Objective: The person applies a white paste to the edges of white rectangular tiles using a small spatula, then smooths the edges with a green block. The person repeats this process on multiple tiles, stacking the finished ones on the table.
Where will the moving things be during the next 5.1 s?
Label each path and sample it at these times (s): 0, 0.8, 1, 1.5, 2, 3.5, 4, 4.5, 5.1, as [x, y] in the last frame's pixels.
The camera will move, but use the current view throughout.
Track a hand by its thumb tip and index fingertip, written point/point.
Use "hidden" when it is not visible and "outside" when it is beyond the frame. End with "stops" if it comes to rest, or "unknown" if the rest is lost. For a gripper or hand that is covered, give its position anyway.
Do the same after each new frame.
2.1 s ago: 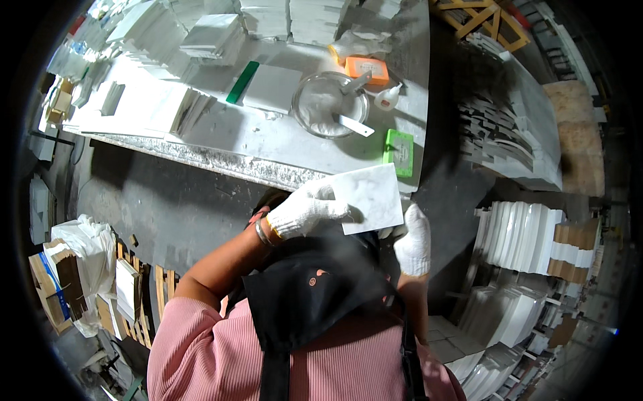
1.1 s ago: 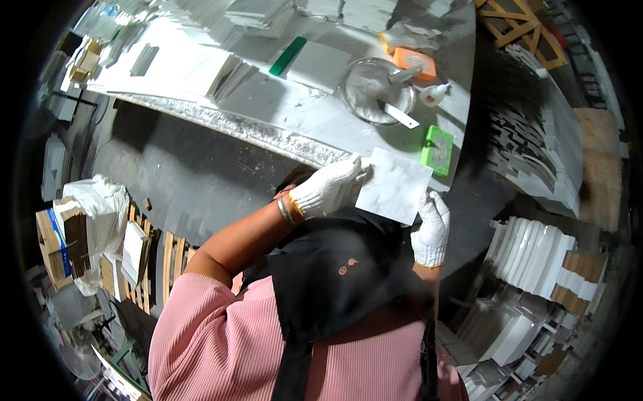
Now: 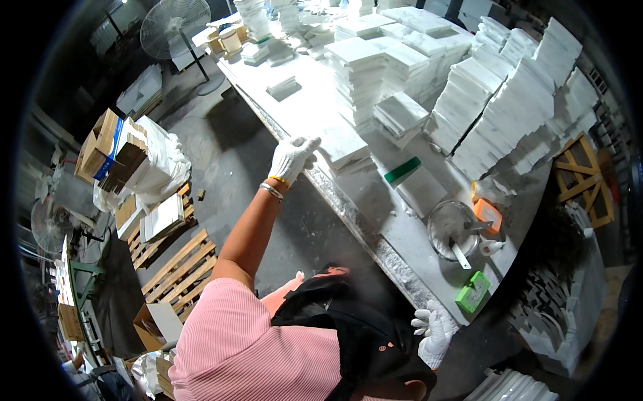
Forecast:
white marble tile: [422, 190] [422, 190] [423, 188] [418, 189] [440, 218] [452, 315] [450, 316] [438, 297] [437, 293]
left hand: [317, 140]/[314, 150] [409, 217]/[424, 191] [414, 207]/[431, 181] [412, 206]/[430, 180] [420, 244]/[441, 196] [426, 308]/[428, 306] [423, 307]/[428, 304] [415, 289]/[423, 284] [415, 285]/[417, 283]
right hand: [435, 313]/[430, 304] [433, 317]/[428, 308] [435, 317]/[430, 308] [434, 320]/[430, 311] [437, 313]/[431, 303] [475, 318]/[472, 305] [476, 320]/[467, 307] [435, 315]/[438, 308] [435, 310]/[435, 312]

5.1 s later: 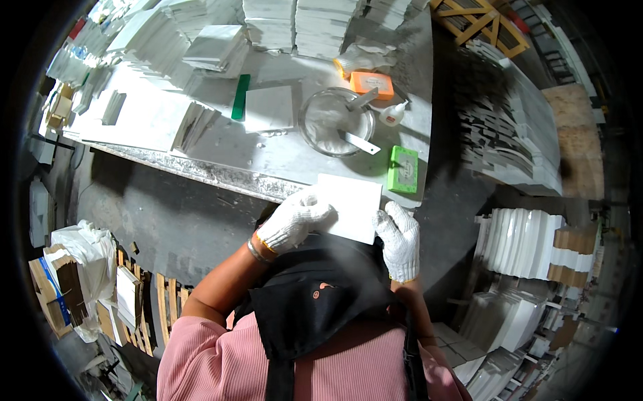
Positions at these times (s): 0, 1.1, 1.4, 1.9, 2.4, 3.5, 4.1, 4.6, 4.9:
white marble tile: [348, 208] [346, 203] [346, 202] [343, 196] [344, 193] [166, 103] [142, 23] [134, 26] [134, 26]
left hand: [329, 204]/[333, 198] [328, 199]/[335, 188] [326, 199]/[334, 187] [306, 178]/[329, 182] [313, 188]/[328, 179] [146, 125]/[153, 109] [122, 25]/[126, 28] [253, 125]/[254, 84] [270, 132]/[278, 88]
right hand: [371, 215]/[374, 216] [369, 218]/[379, 194] [356, 240]/[368, 212] [365, 237]/[374, 199] [364, 236]/[370, 196] [358, 224]/[360, 189] [361, 225]/[362, 193] [358, 230]/[356, 201] [365, 233]/[363, 206]

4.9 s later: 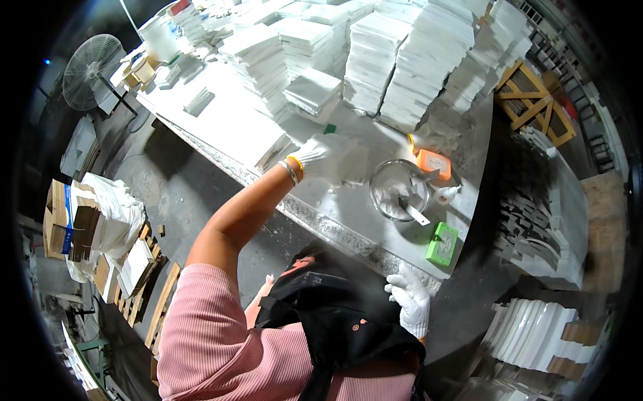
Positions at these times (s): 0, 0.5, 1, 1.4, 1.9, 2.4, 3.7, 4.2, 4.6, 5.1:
white marble tile: [347, 161] [348, 188] [391, 232] [391, 252] [383, 269] [381, 264] [375, 262] [364, 241] [365, 227] [368, 222]
left hand: [341, 182]/[358, 146] [338, 215]/[341, 153] [324, 207]/[332, 182] [339, 229]/[338, 198] [371, 263]/[380, 258] [372, 257]/[380, 251] [366, 240]/[373, 239] [354, 232]/[362, 231] [348, 219]/[356, 217] [352, 217]/[353, 207]
right hand: [396, 290]/[401, 267] [389, 264]/[394, 241] [408, 251]/[403, 246] [406, 270]/[405, 264] [418, 259]/[415, 250] [409, 265]/[407, 258] [401, 263]/[396, 255] [391, 274]/[396, 259] [418, 226]/[428, 213] [417, 225]/[421, 212]

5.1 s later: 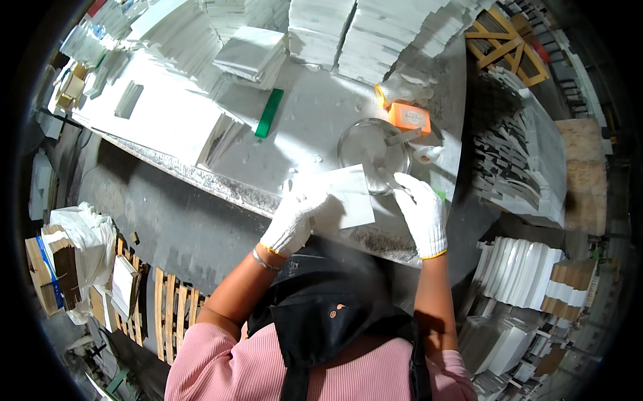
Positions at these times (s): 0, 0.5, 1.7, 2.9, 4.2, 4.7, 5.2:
left hand: [322, 197]/[321, 182] [325, 199]/[318, 179] [328, 197]/[327, 180] [328, 196]/[332, 187] [327, 197]/[328, 183] [323, 199]/[327, 184] [326, 189]/[335, 179]
right hand: [398, 192]/[399, 175] [405, 185]/[404, 170] [409, 187]/[405, 172] [404, 181]/[401, 167] [412, 189]/[408, 177] [425, 171]/[441, 162] [418, 154]/[427, 146]

